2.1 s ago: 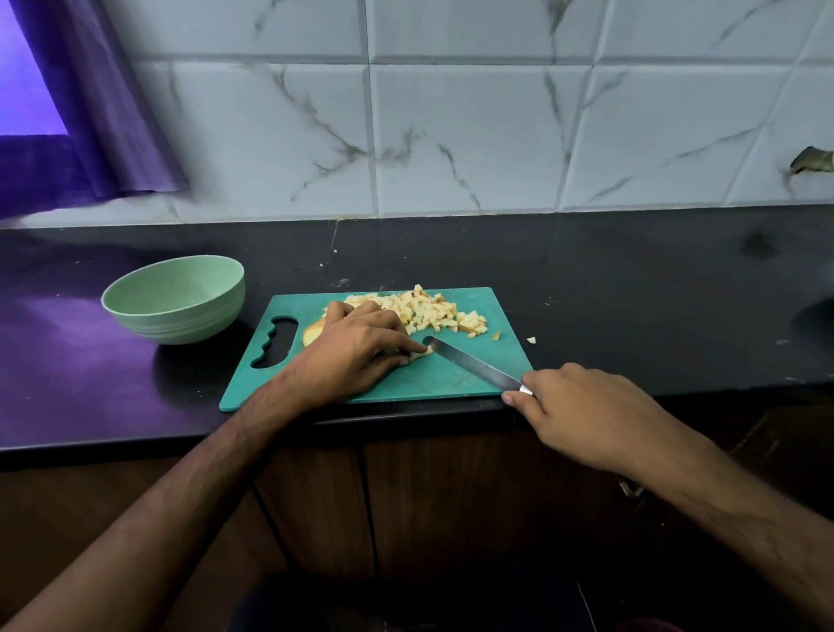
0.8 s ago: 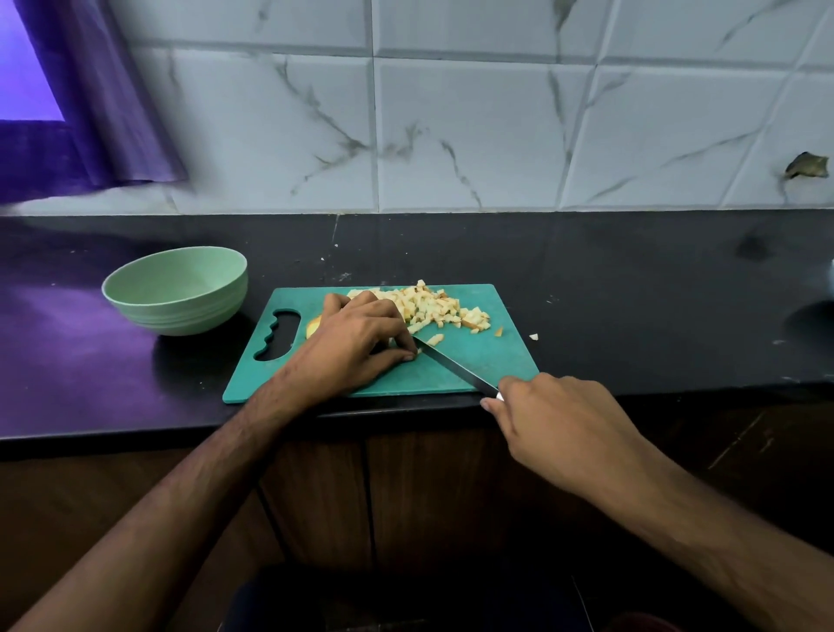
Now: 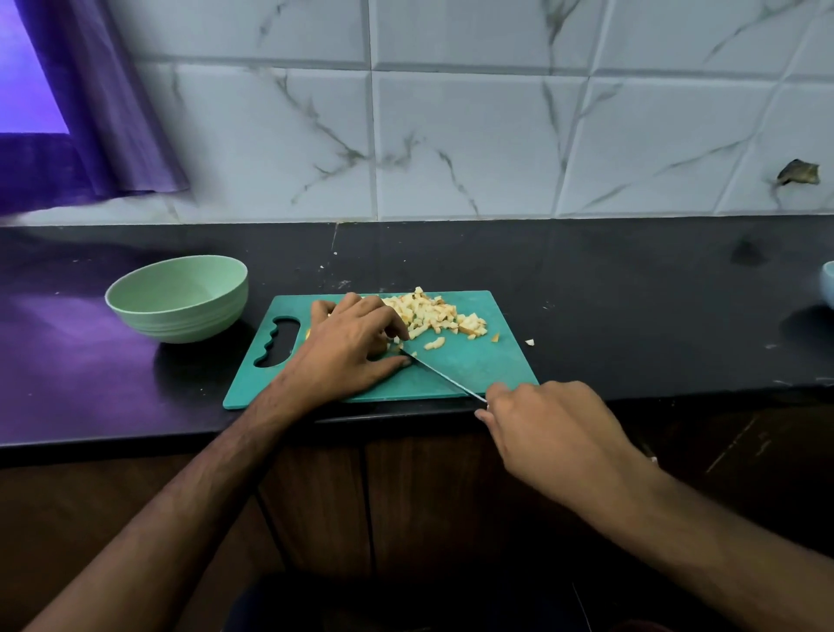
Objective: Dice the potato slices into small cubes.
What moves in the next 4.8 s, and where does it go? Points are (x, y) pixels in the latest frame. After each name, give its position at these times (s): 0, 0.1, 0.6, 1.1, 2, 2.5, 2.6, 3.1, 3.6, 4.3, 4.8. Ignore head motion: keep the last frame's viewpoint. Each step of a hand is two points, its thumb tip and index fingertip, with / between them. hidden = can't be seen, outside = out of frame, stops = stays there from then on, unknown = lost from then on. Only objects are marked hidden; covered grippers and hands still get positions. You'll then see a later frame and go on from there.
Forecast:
kitchen knife: (464, 388) (462, 389) (471, 387) (468, 374) (490, 368) (499, 366) (496, 369) (496, 363) (490, 368) (498, 364) (502, 368)
pale potato slice: hidden hidden hidden hidden (411, 340) (405, 365) (407, 365) (438, 353) (436, 353) (435, 355) (428, 351)
left hand: (412, 356)/(406, 334) (411, 356)/(406, 334) (329, 302)/(353, 287) (364, 309)/(367, 295) (404, 334)/(408, 319) (387, 363)/(407, 349) (397, 371)/(402, 359) (430, 357)/(423, 354) (430, 357)/(424, 353) (433, 357)/(421, 354) (408, 351)/(419, 317)
right hand: (473, 399)/(500, 407) (472, 399)/(499, 407) (475, 397)/(511, 412) (475, 380)/(508, 399) (494, 376)/(523, 394) (502, 374)/(531, 391) (499, 377)/(529, 396) (497, 373)/(529, 394) (490, 378)/(531, 395) (505, 373)/(539, 385) (507, 379)/(552, 400)

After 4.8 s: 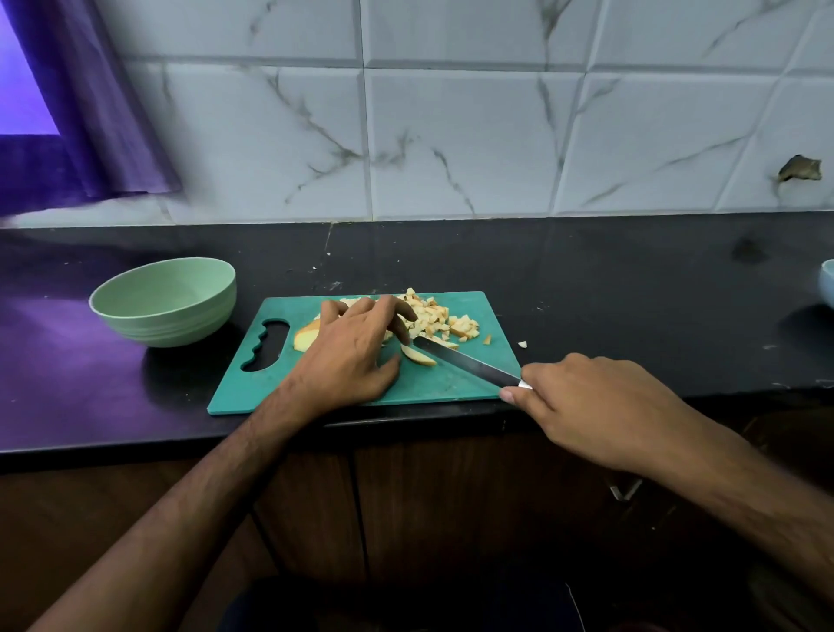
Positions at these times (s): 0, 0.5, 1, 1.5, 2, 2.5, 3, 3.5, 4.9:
kitchen knife: (490, 373) (471, 377) (451, 373) (503, 392) (496, 392) (496, 379) (473, 389) (472, 390) (449, 390)
pale potato slice: (417, 354) (415, 358) (422, 360) (416, 355) (408, 351) (409, 355) (399, 363) (398, 361) (388, 364)
left hand: (397, 354)/(408, 320) (410, 353)/(424, 329) (409, 358)/(418, 351) (409, 355)/(403, 349) (397, 326)/(398, 322) (409, 359)/(391, 355) (386, 368)/(406, 359) (389, 370)/(395, 367) (387, 370)/(385, 366)
right hand: (495, 383)/(541, 405) (481, 384)/(517, 393) (450, 379)/(481, 385) (514, 405)/(560, 429) (501, 401)/(546, 426) (501, 388)/(538, 412) (476, 398)/(510, 421) (477, 403)/(508, 418) (450, 396)/(481, 411)

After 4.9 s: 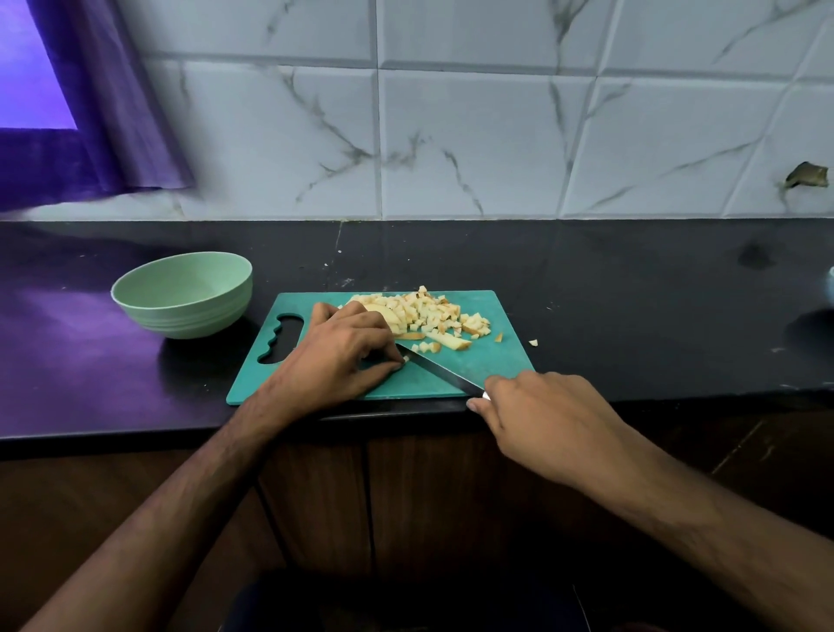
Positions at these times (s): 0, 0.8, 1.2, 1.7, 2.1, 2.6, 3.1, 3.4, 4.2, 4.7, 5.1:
kitchen knife: (464, 384) (470, 386) (471, 395) (468, 399) (507, 365) (486, 366) (502, 360) (495, 361) (497, 365) (492, 370) (484, 383)
thin potato strip with peel: (410, 336) (410, 336) (410, 336) (410, 336) (410, 336) (410, 336) (410, 336) (410, 336) (426, 355) (419, 352) (416, 352)
left hand: (402, 364)/(399, 361) (394, 359)/(399, 338) (377, 357)/(412, 297) (388, 337)/(401, 325) (419, 330)/(417, 324) (415, 329)/(414, 326) (431, 311)/(426, 315) (402, 324)/(427, 316) (424, 357)/(430, 343) (415, 348)/(413, 327) (416, 351)/(410, 326)
right hand: (465, 390)/(495, 405) (474, 395)/(507, 407) (478, 403)/(524, 426) (471, 408)/(519, 433) (513, 370)/(540, 391) (492, 370)/(524, 392) (507, 369)/(537, 390) (499, 373)/(529, 393) (498, 379)/(537, 404) (492, 382)/(524, 405) (484, 392)/(512, 412)

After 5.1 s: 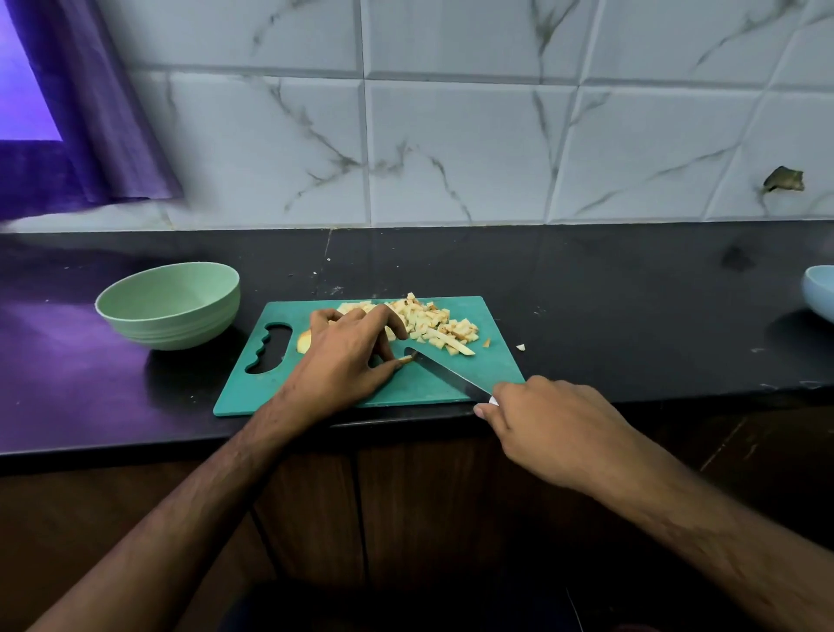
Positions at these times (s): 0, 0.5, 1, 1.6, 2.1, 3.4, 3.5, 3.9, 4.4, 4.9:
kitchen knife: (470, 388) (452, 388) (454, 393) (503, 324) (514, 275) (465, 342) (473, 368) (485, 350) (489, 351) (488, 368)
narrow potato wedge: hidden hidden hidden hidden hidden (366, 349) (359, 355) (386, 369) (419, 355) (413, 359)
left hand: (404, 358)/(398, 333) (401, 359)/(394, 337) (396, 359)/(392, 338) (395, 343)/(399, 329) (461, 349)/(454, 321) (360, 345)/(355, 343) (351, 352)/(347, 350) (381, 367)/(367, 367) (417, 359)/(411, 343) (406, 369)/(413, 353)
right hand: (471, 397)/(499, 417) (454, 399)/(478, 418) (456, 405)/(482, 429) (516, 337)/(545, 368) (516, 288)/(522, 323) (479, 354)/(506, 372) (488, 372)/(513, 383) (498, 356)/(526, 370) (498, 362)/(530, 385) (495, 375)/(520, 401)

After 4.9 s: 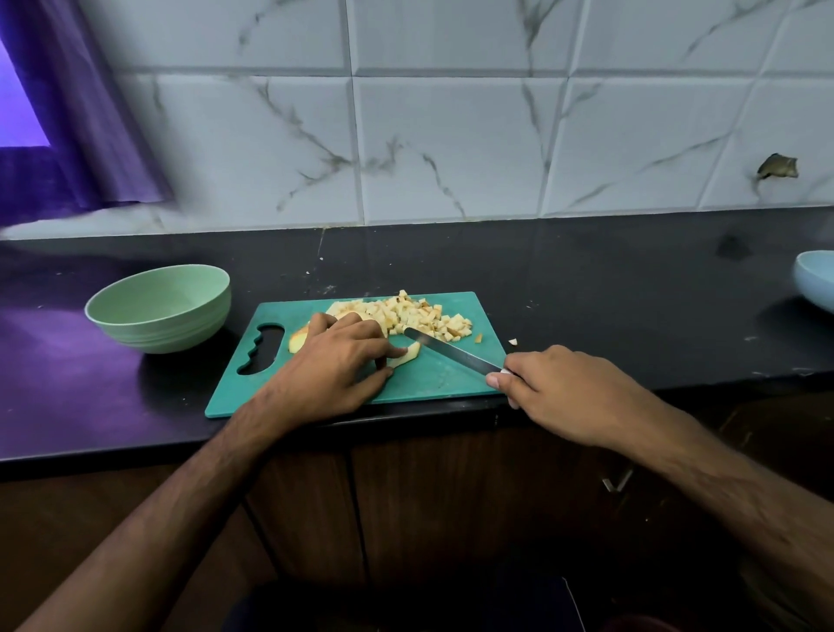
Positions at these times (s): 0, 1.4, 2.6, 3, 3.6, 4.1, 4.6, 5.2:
kitchen knife: (478, 364) (475, 374) (473, 356) (468, 386) (453, 386) (447, 393) (451, 396) (441, 398)
narrow potato wedge: (404, 356) (414, 363) (406, 357) (402, 359) (398, 361) (393, 364) (390, 365) hidden
left hand: (396, 367)/(404, 350) (406, 361)/(415, 352) (402, 363)/(397, 354) (392, 368)/(397, 359) (396, 368)/(395, 363) (388, 369)/(384, 367) (381, 372)/(381, 368) (385, 372)/(371, 355)
right hand: (485, 370)/(510, 395) (484, 383)/(519, 399) (476, 365)/(509, 396) (471, 394)/(507, 421) (454, 395)/(483, 418) (450, 401)/(483, 426) (452, 405)/(488, 432) (444, 405)/(476, 428)

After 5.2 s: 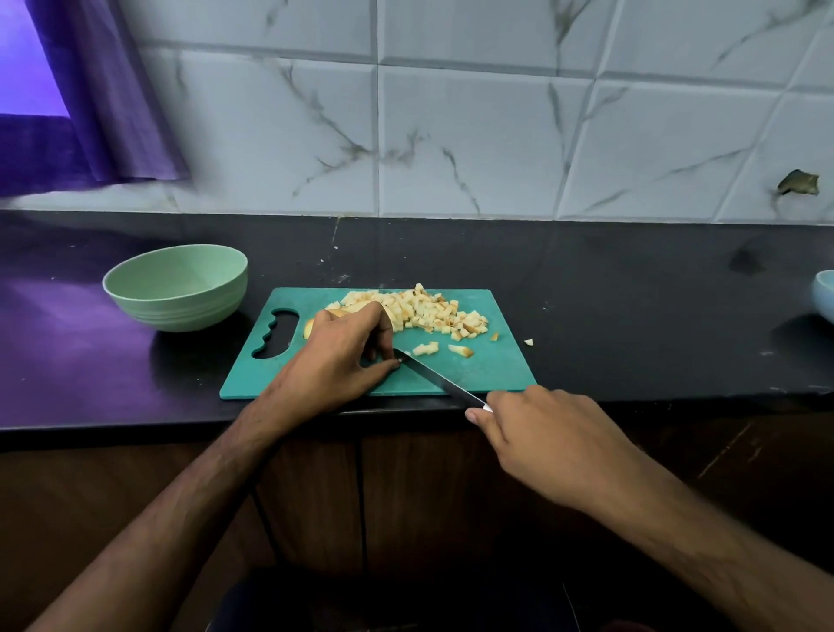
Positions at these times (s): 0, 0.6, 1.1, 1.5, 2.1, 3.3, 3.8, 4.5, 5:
kitchen knife: (460, 394) (459, 402) (491, 328) (527, 338) (488, 355) (477, 384) (466, 395) (474, 362) (480, 290)
left hand: (401, 364)/(389, 346) (360, 324)/(389, 306) (391, 345)/(407, 336) (477, 346)/(478, 337) (406, 360)/(411, 355) (403, 359)/(397, 342) (405, 355)/(413, 338) (335, 315)/(355, 287) (374, 314)/(386, 292)
right hand: (463, 400)/(493, 426) (465, 410)/(510, 441) (501, 333)/(534, 365) (534, 344)/(564, 378) (497, 363)/(527, 395) (480, 392)/(512, 417) (467, 406)/(501, 415) (481, 369)/(514, 397) (489, 302)/(502, 340)

